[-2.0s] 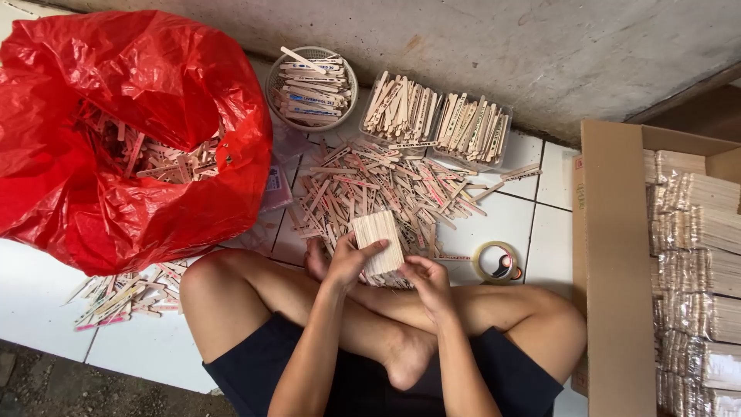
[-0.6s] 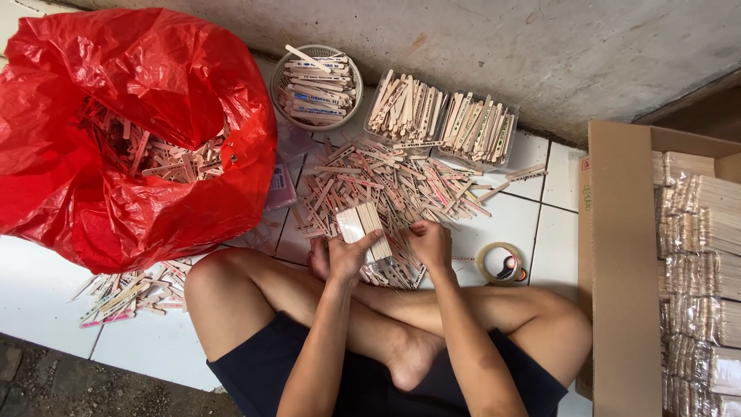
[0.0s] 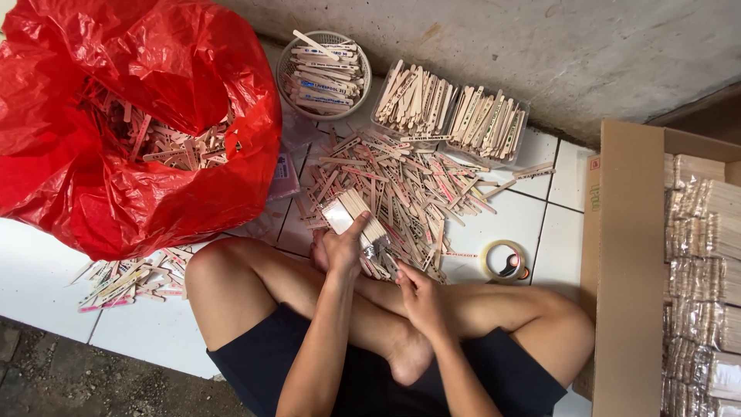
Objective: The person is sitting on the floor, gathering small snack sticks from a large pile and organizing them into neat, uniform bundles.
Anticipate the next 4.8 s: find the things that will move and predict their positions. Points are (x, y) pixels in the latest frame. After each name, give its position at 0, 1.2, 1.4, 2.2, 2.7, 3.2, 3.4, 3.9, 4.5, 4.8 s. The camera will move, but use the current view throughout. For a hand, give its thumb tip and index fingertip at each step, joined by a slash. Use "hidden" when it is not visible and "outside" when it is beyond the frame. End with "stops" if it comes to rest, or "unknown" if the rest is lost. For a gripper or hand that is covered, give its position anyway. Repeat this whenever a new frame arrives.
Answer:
bundle of wooden sticks in a clear plastic sleeve: (353, 218) (361, 223) (359, 223) (360, 226) (361, 230) (365, 227) (374, 224) (366, 221) (373, 227) (365, 229)
left hand: (361, 223)/(349, 228) (382, 224)/(369, 227) (381, 222)/(367, 227) (373, 229)/(360, 231) (378, 228)/(362, 236) (380, 224)/(371, 232) (398, 245)/(382, 236) (376, 222)/(369, 222) (383, 225)/(372, 224) (362, 217)/(358, 221)
right hand: (400, 277)/(396, 265) (394, 268)/(388, 252) (390, 267)/(384, 252) (397, 272)/(398, 277) (388, 263)/(386, 256) (390, 260)/(387, 252) (396, 257)/(392, 248) (397, 265)/(394, 262) (396, 261)/(395, 256) (398, 267)/(394, 261)

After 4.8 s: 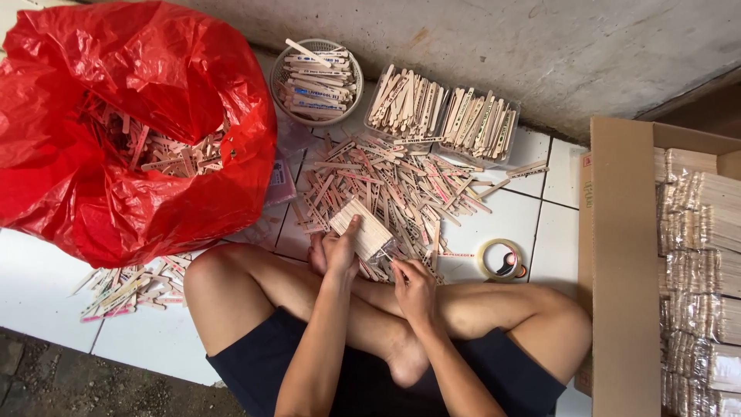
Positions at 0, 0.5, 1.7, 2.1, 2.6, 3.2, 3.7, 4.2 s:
left hand: (357, 217)/(354, 222) (361, 220)/(357, 223) (340, 220)/(335, 231) (373, 226)/(365, 226) (377, 229)/(365, 231) (357, 213)/(355, 227) (365, 219)/(361, 231) (356, 219)/(338, 230)
right hand: (395, 266)/(391, 260) (393, 260)/(391, 257) (382, 272)/(381, 268) (385, 271)/(384, 269) (385, 268)/(384, 267) (381, 265)/(380, 263) (381, 259)/(379, 257) (379, 265)/(378, 262)

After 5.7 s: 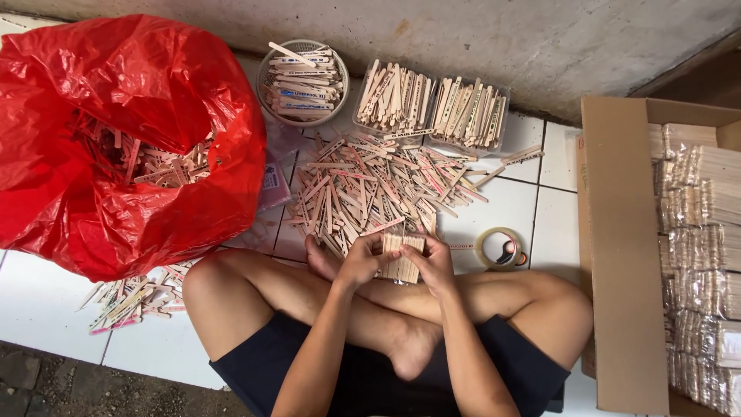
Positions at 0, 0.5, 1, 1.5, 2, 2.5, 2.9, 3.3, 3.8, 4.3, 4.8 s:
bundle of wooden sticks in a clear plastic sleeve: (401, 258) (400, 259) (393, 261) (394, 261) (392, 259) (385, 249) (388, 260) (382, 263) (382, 263) (381, 261) (385, 247)
left hand: (400, 257)/(397, 247) (397, 252)/(389, 235) (381, 221)/(399, 236) (382, 225)/(394, 233) (384, 225)/(395, 233) (376, 239)/(365, 249) (381, 256)/(375, 267) (374, 258)/(370, 272) (374, 257)/(373, 271) (377, 252)/(374, 268) (383, 233)/(380, 253)
right hand: (398, 248)/(405, 236) (387, 250)/(397, 237) (381, 257)/(390, 257) (379, 252)/(386, 249) (378, 253)/(383, 246) (395, 258)/(394, 256) (381, 269)/(379, 257) (386, 263)/(380, 265) (384, 263)/(379, 261) (387, 254)/(391, 258) (397, 245)/(394, 252)

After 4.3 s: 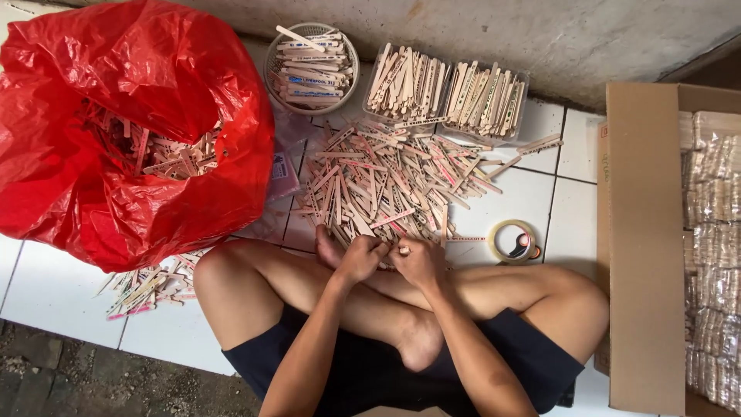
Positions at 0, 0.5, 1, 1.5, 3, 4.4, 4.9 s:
bundle of wooden sticks in a clear plastic sleeve: (389, 255) (394, 242) (397, 223) (379, 232) (472, 207) (420, 217) (427, 218)
single wooden stick: hidden hidden hidden hidden (386, 240) hidden (404, 250)
left hand: (386, 246)/(382, 262) (391, 227)/(388, 247) (383, 225)/(381, 221) (378, 217)/(375, 214) (390, 243)/(395, 237) (411, 254)/(401, 259) (412, 247)/(399, 264)
right hand: (396, 248)/(399, 253) (406, 239)/(403, 246) (432, 224)/(434, 224) (382, 248)/(389, 241) (459, 206)/(474, 199) (405, 221)/(416, 220) (419, 219)/(428, 218)

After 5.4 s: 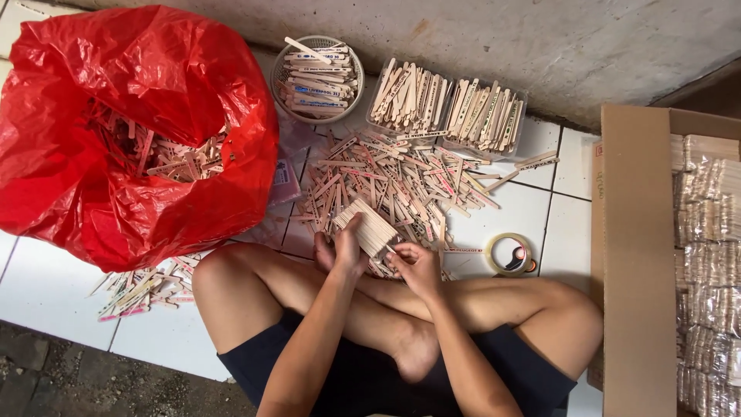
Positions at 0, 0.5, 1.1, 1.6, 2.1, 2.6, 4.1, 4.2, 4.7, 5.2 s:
bundle of wooden sticks in a clear plastic sleeve: (366, 227) (367, 238) (372, 243) (372, 246) (374, 249) (378, 240) stops
single wooden stick: (391, 249) (382, 259) (385, 265) (388, 268) (389, 270) (392, 260) hidden hidden hidden hidden
left hand: (359, 209)/(351, 221) (348, 214)/(345, 229) (345, 220)/(340, 233) (348, 223)/(338, 234) (350, 217)/(342, 230) (374, 212)/(370, 224) (388, 250)/(399, 229) (386, 250)/(398, 230) stops
right hand: (388, 258)/(394, 250) (381, 261)/(376, 261) (384, 268)/(382, 270) (385, 271)/(385, 272) (385, 274)/(385, 275) (393, 263)/(390, 264) (396, 248)/(392, 245) stops

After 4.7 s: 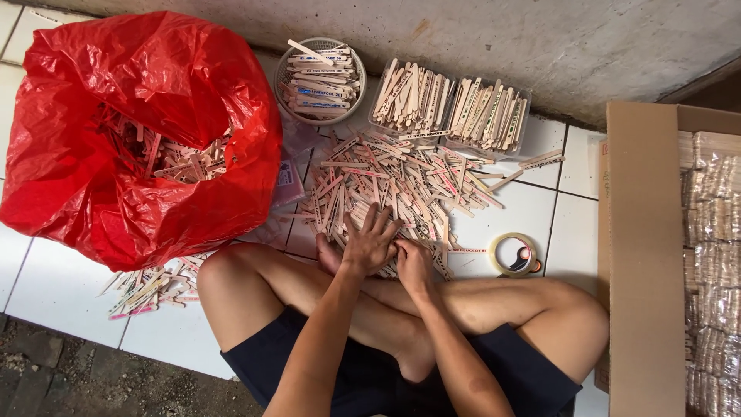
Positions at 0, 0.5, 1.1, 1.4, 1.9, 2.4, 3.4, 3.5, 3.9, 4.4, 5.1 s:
bundle of wooden sticks in a clear plastic sleeve: (386, 241) (386, 240) (388, 240) (391, 231) (395, 256) (399, 255) (397, 262) (397, 261) (392, 260) (390, 273) (383, 281)
single wooden stick: hidden hidden hidden hidden (419, 233) (412, 228) hidden hidden hidden hidden (462, 196)
left hand: (387, 247)/(398, 227) (388, 245)/(397, 227) (394, 240)/(399, 225) (397, 244)/(406, 220) (406, 242)/(400, 212) (409, 241)/(400, 244) (411, 262)/(415, 246) (411, 263)/(415, 245) (409, 259)/(412, 241) (408, 255)/(411, 244) (401, 264)/(405, 249)
right hand: (400, 249)/(394, 243) (402, 250)/(397, 244) (400, 254)/(397, 251) (410, 241)/(405, 235) (419, 235)/(418, 225) (417, 229)/(417, 223) (419, 230)/(419, 227) (422, 229)/(422, 226) (413, 219)/(413, 218) (410, 235)/(409, 253) (461, 217)/(456, 232)

